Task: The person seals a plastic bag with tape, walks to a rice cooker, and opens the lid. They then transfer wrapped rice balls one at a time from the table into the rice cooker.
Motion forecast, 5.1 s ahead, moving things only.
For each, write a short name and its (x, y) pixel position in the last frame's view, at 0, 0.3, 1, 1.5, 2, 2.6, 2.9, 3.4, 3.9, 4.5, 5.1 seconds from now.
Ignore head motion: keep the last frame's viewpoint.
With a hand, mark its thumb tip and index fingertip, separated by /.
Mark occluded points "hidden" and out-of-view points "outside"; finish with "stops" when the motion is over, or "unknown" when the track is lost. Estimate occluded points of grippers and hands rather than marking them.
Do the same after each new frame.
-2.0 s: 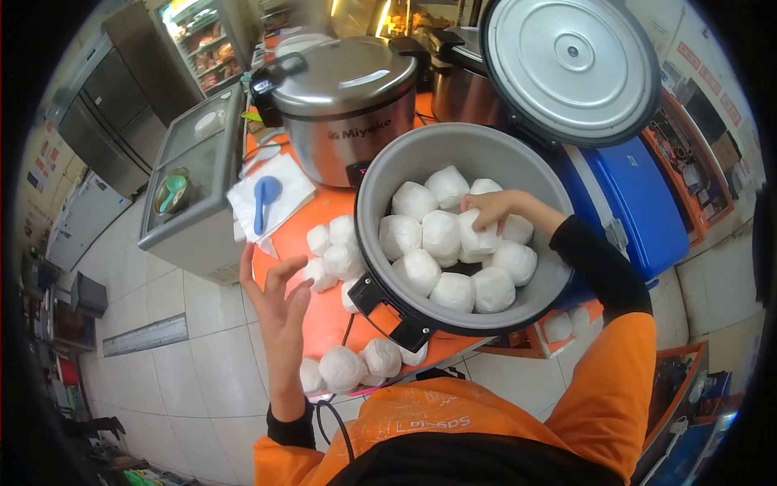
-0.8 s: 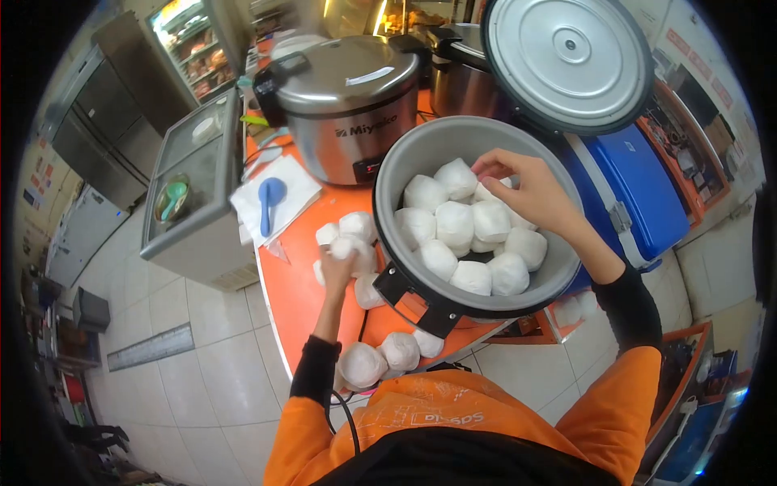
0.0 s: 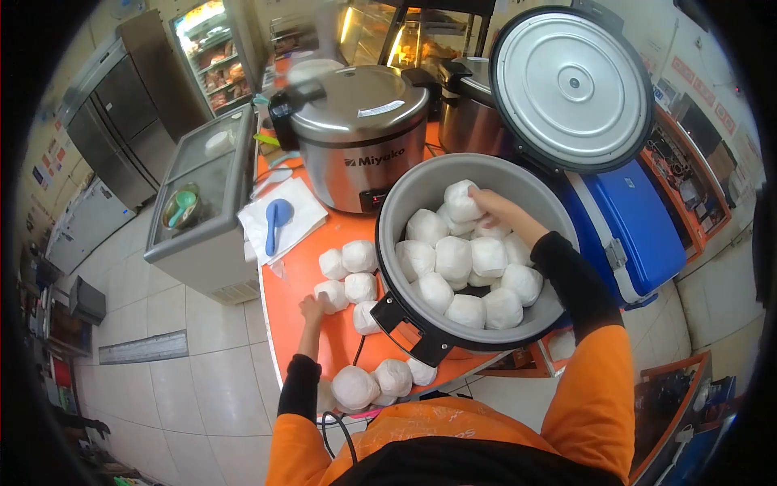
white wrapped rice ball: (461, 200) (456, 204) (482, 210) (502, 216) stops
white wrapped rice ball: (330, 295) (331, 297) (430, 199) (466, 209) (468, 209) (463, 204) stops
white wrapped rice ball: (367, 317) (367, 317) (367, 317) (367, 317) (367, 317) (367, 317) (369, 314) (321, 278) (528, 240) (518, 245) (519, 240)
left hand: (320, 288)/(307, 293) (327, 289)/(320, 299) (424, 205)/(390, 156) (464, 215)/(458, 189) (460, 212)/(470, 179) (340, 312)/(336, 312) (373, 309)/(370, 313) (300, 283)/(292, 264) (490, 212)/(464, 166) (324, 262)/(322, 256) (327, 252)/(315, 261)
right hand: (468, 196)/(468, 200) (464, 194)/(469, 203) (464, 205)/(437, 173) (501, 217)/(498, 190) (502, 231)/(506, 194) (521, 247)/(516, 211) (492, 236)/(488, 205) (583, 253)/(575, 234) (536, 255)/(520, 221) (529, 256)/(514, 230) (516, 245)/(513, 224)

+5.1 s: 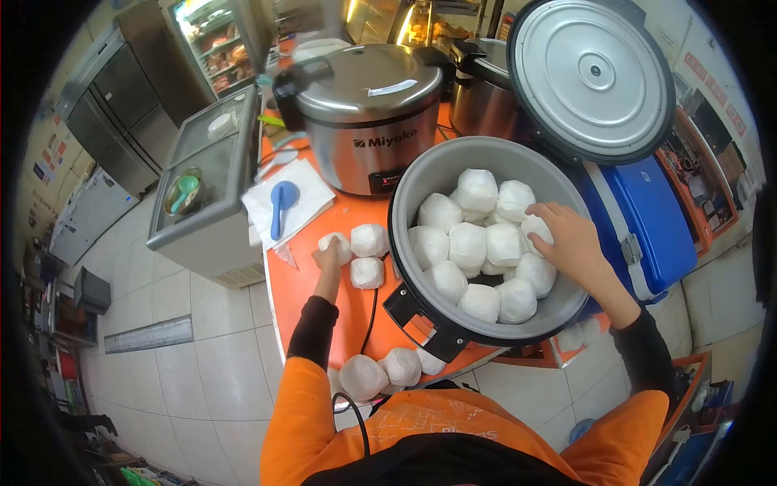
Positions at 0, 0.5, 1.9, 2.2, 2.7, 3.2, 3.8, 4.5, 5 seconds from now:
white wrapped rice ball: (335, 249) (421, 179) (445, 201) stops
white wrapped rice ball: (369, 239) hidden (371, 241) (339, 222) (548, 268) (545, 270) (535, 274) (576, 257) hidden
white wrapped rice ball: (367, 272) (367, 272) (367, 272) (367, 272) (367, 272) (367, 272) (368, 271) (374, 223) (433, 243)
left hand: (335, 237)/(322, 245) (429, 199)/(384, 151) (370, 233)/(362, 242) (313, 227)/(320, 219) (500, 269)/(487, 220) (337, 267)/(331, 231) (366, 267)/(348, 260) (371, 252)/(298, 198) (356, 248)/(349, 242)
right hand: (536, 237)/(535, 215) (429, 217)/(419, 163) (502, 180)/(498, 169) (523, 198)/(516, 186) (555, 281)/(526, 238) (547, 281)/(533, 250) (538, 250)/(529, 220) (432, 268)/(405, 200) (435, 247)/(424, 220)

